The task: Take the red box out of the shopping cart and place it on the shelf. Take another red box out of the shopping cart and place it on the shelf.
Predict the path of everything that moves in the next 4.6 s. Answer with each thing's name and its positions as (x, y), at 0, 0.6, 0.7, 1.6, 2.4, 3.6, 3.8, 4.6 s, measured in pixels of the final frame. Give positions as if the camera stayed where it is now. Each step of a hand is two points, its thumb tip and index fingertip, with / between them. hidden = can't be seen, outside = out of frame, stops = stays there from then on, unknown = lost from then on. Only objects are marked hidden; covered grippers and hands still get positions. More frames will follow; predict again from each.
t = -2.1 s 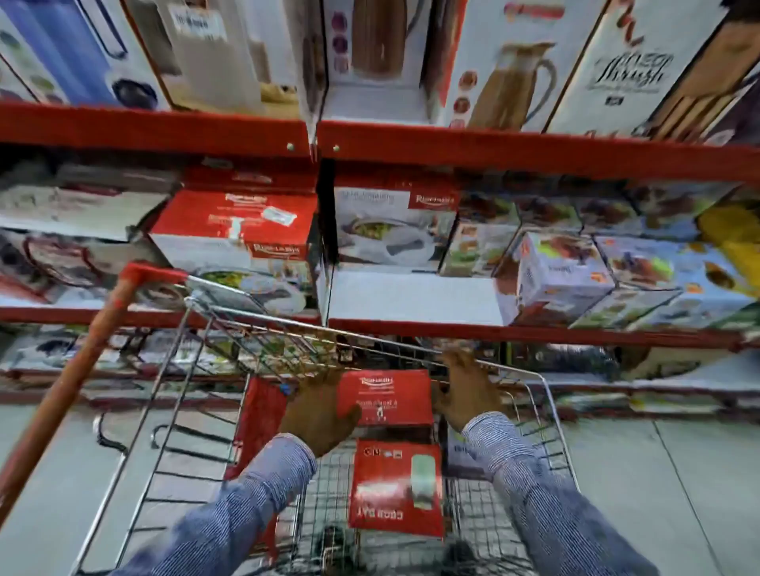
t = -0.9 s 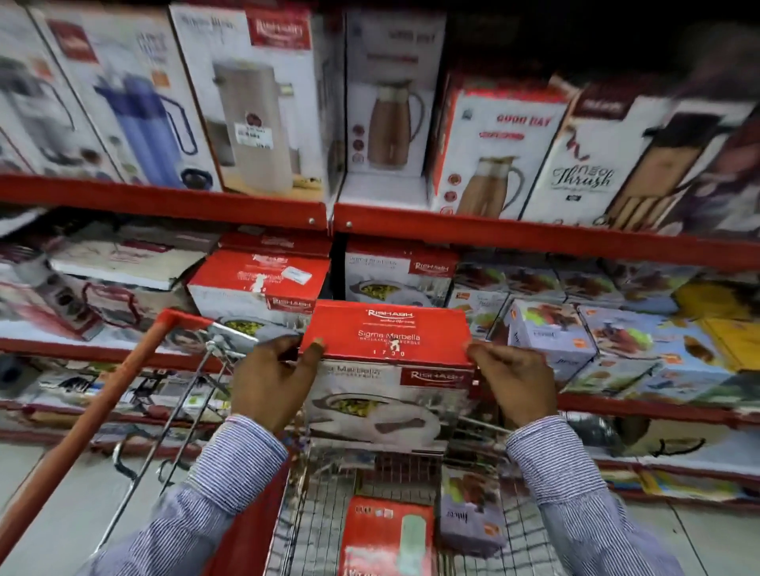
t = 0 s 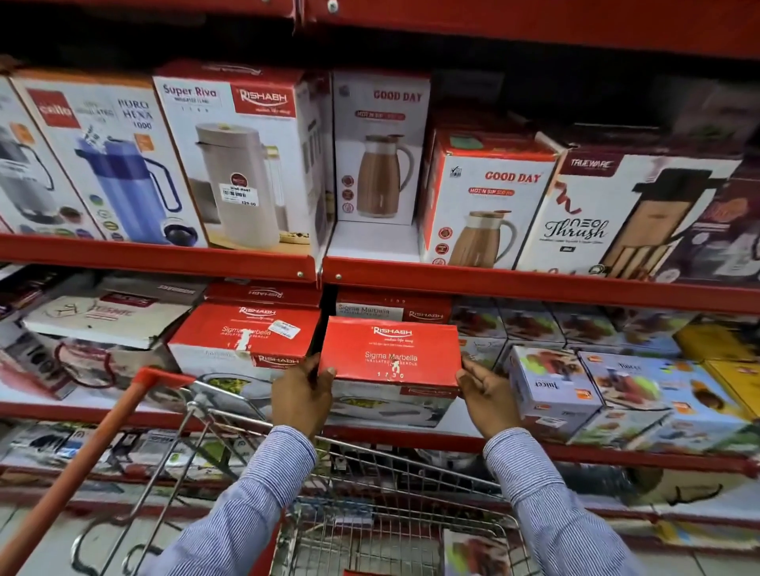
red and white Good Day jug box: (362, 572) (362, 572) (362, 572) outside (535, 500) (376, 151) (372, 129) (377, 171)
left hand: (329, 364)/(325, 354) (346, 368)/(317, 345) (345, 384)/(323, 362) outside (463, 451)/(439, 399) (299, 75)/(267, 11) (305, 75)/(267, 4) (357, 113)/(332, 72)
right hand: (457, 374)/(459, 360) (452, 366)/(459, 351) (457, 386)/(462, 368) outside (565, 433)/(559, 404) (477, 89)/(480, 54) (464, 84)/(474, 50) (418, 108)/(436, 82)

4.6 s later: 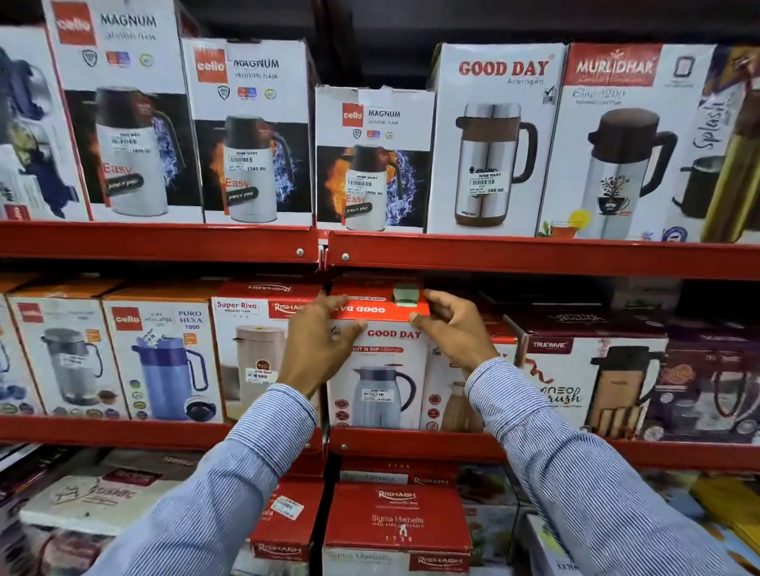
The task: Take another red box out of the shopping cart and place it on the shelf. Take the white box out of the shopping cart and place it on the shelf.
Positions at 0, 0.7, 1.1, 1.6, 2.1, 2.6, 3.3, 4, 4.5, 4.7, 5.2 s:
white juicer box: outside outside outside outside outside outside outside (507, 568) (507, 570) (509, 571) (512, 563)
left hand: (363, 322)/(343, 293) (422, 458)/(409, 392) outside outside outside outside outside outside/(489, 563) outside/(487, 565) outside/(489, 568) outside
right hand: (408, 318)/(420, 295) (475, 453)/(474, 389) outside outside outside outside outside outside/(517, 520) outside/(518, 516) outside/(519, 518) outside/(482, 569)

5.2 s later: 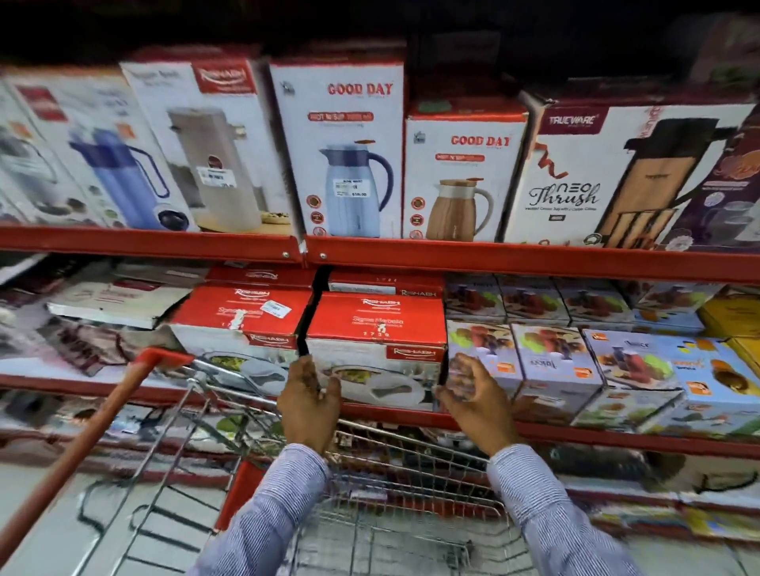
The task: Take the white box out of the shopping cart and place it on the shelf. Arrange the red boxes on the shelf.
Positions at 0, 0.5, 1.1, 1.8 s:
red and white Rishabh casserole box: (378, 349) (367, 348) (333, 354) (333, 354)
left hand: (334, 375)/(316, 361) (335, 388)/(309, 354) (297, 249)/(281, 225) (310, 165)/(267, 136)
right hand: (430, 388)/(450, 359) (414, 386)/(433, 358) (389, 248)/(404, 216) (385, 142)/(396, 101)

